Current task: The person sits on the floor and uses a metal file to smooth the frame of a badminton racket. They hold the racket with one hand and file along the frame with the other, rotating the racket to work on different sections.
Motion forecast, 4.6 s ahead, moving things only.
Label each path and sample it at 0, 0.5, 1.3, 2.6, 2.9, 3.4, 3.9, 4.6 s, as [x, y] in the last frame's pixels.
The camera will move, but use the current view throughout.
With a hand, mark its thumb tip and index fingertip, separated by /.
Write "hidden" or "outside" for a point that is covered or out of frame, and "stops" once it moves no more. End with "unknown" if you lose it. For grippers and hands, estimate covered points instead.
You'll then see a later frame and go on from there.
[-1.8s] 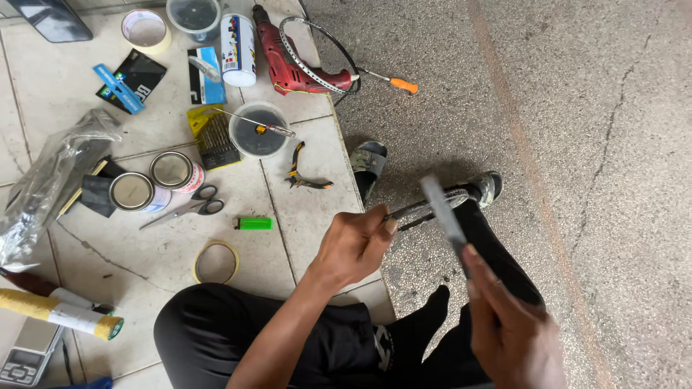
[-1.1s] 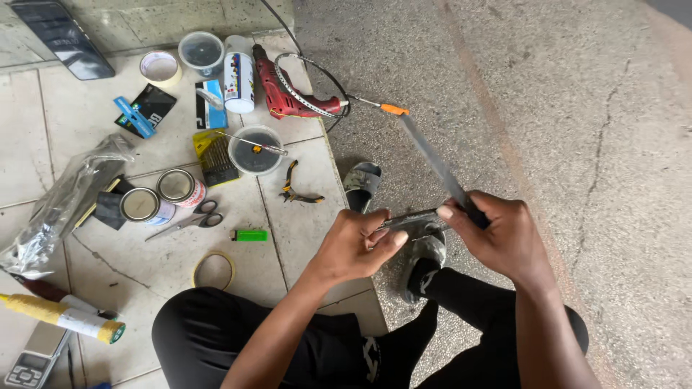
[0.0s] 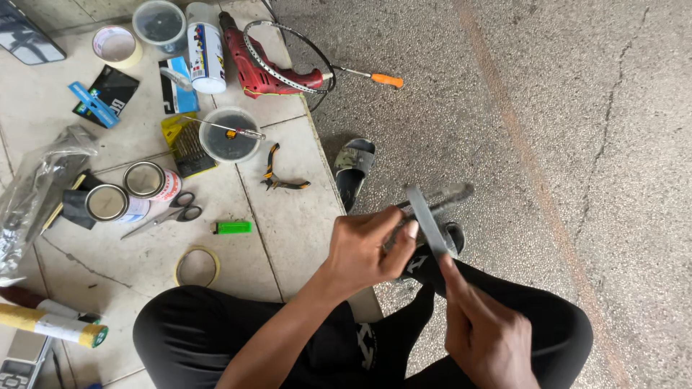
flat metal file with dark handle: [429, 227] [454, 248] [413, 217] [413, 226] [434, 181] [400, 173] [467, 149] [460, 163]
black unstrung badminton racket: [424, 209] [421, 218] [407, 215] [397, 212] [405, 224] [409, 230] [418, 219] [433, 213]
left hand: [410, 229]/[400, 241] [402, 239]/[383, 257] [387, 241]/[379, 252] [373, 237]/[356, 252] [379, 243]/[357, 260] [390, 253]/[369, 270] [415, 244]/[395, 181] [440, 227]/[441, 218]
right hand: [453, 291]/[447, 259] [474, 322]/[476, 278] [438, 281]/[428, 245] [442, 294]/[434, 253] [454, 263]/[455, 213] [429, 238]/[419, 199] [458, 204]/[460, 210] [453, 218]/[459, 211]

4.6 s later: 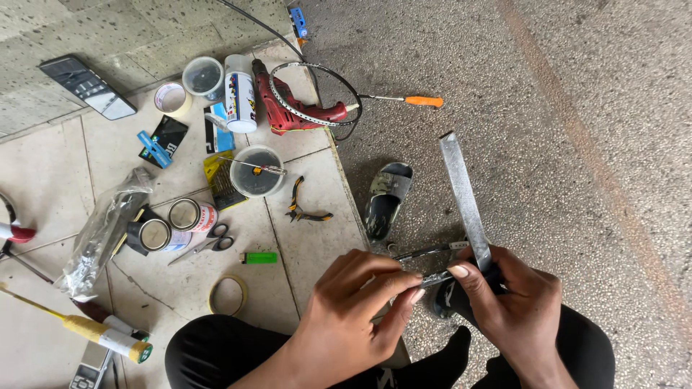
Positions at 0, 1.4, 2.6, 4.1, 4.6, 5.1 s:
flat metal file with dark handle: [466, 205] [471, 209] [490, 199] [510, 195] stops
black unstrung badminton racket: [424, 267] [413, 277] [454, 259] [442, 260] stops
left hand: [416, 291]/[417, 280] [420, 272]/[418, 267] [450, 271]/[463, 270] [431, 281]/[444, 247] [436, 276]/[439, 277] [404, 257]/[424, 266]
right hand: [455, 269]/[466, 260] [462, 271]/[463, 259] [476, 261]/[481, 251] [490, 256]/[490, 248] stops

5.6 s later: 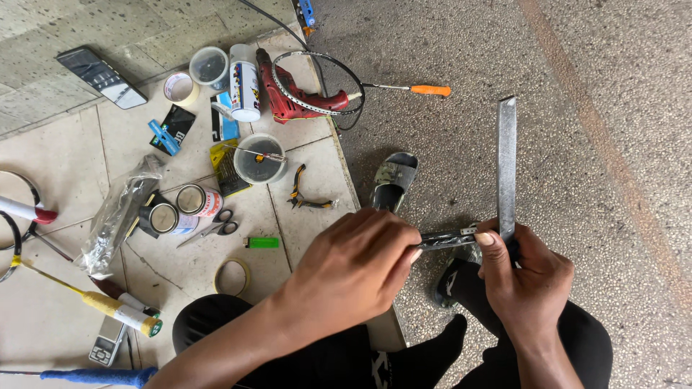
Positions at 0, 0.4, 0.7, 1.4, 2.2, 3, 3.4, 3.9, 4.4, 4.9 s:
flat metal file with dark handle: [506, 176] [506, 177] [505, 178] [505, 178] [504, 179] [511, 175] [502, 179] [500, 178] [491, 184] [492, 183]
black unstrung badminton racket: [426, 240] [433, 241] [426, 244] [428, 244] [424, 243] [424, 241] [419, 249] [454, 241] [461, 245] [460, 245]
left hand: [413, 249]/[408, 250] [403, 237]/[410, 246] [401, 242]/[400, 252] [406, 252]/[411, 253] [411, 229]/[406, 232] [423, 209]/[424, 216] [415, 246]/[423, 262] [437, 253]/[445, 244] [445, 254]/[440, 274] [434, 241]/[438, 254]

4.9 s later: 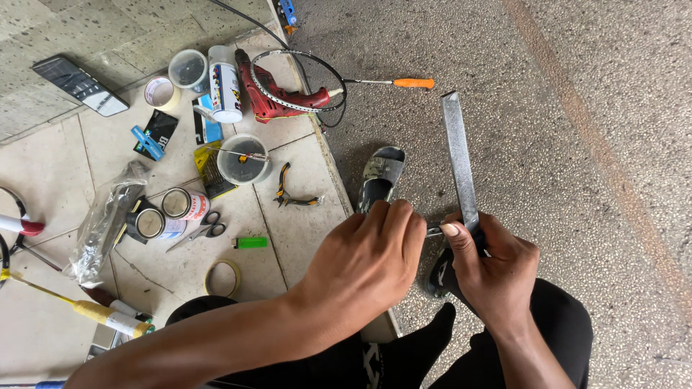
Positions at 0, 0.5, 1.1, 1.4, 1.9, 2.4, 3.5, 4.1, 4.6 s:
flat metal file with dark handle: [461, 169] [457, 169] [456, 170] [452, 173] [439, 181] [465, 167] [463, 166] [456, 171] [473, 165]
black unstrung badminton racket: [430, 230] [416, 233] [423, 232] [423, 236] [386, 252] [418, 230] [411, 233] [412, 233] [401, 229]
left hand: [402, 227]/[407, 239] [394, 236]/[393, 238] [390, 245]/[398, 262] [388, 238]/[398, 250] [397, 246]/[393, 259] [400, 232]/[423, 220] [428, 235]/[428, 240] [418, 215]/[407, 234] [400, 176]/[371, 204]
right hand: [447, 229]/[451, 222] [445, 229]/[447, 223] [443, 229]/[450, 232] [442, 232]/[446, 229] [431, 241]/[436, 227] [451, 225]/[452, 223] [451, 227]/[456, 226] [445, 230]/[447, 224] [457, 224]/[461, 228]

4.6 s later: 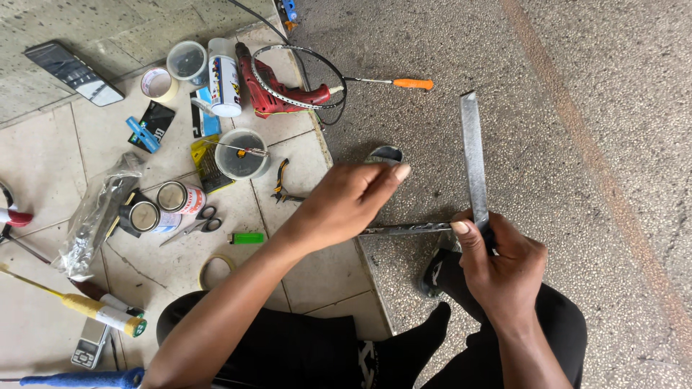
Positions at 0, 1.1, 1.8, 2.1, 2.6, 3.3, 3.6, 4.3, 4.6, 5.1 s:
flat metal file with dark handle: [476, 168] [457, 133] [406, 143] [407, 150] [410, 155] [417, 158] [417, 161] [418, 164] [415, 165] [408, 168]
black unstrung badminton racket: [402, 229] [366, 222] [345, 229] [342, 231] [334, 233] [334, 236] [337, 242] [334, 245] [340, 247] [334, 251]
left hand: [404, 176]/[374, 204] [337, 242]/[339, 190] [287, 194]/[290, 197] [299, 205]/[309, 194] [293, 208]/[300, 197] [277, 212]/[302, 193] [293, 212]/[297, 197] [289, 211]/[294, 214] [303, 212]/[307, 226] [298, 214]/[280, 231]
right hand: [459, 226]/[462, 230] [422, 191]/[431, 170] [388, 188]/[400, 202] [387, 193]/[394, 210] [387, 206]/[394, 216] [392, 210]/[398, 222] [393, 212]/[399, 224] [394, 214]/[399, 227] [392, 216]/[399, 230] [387, 219]/[395, 236]

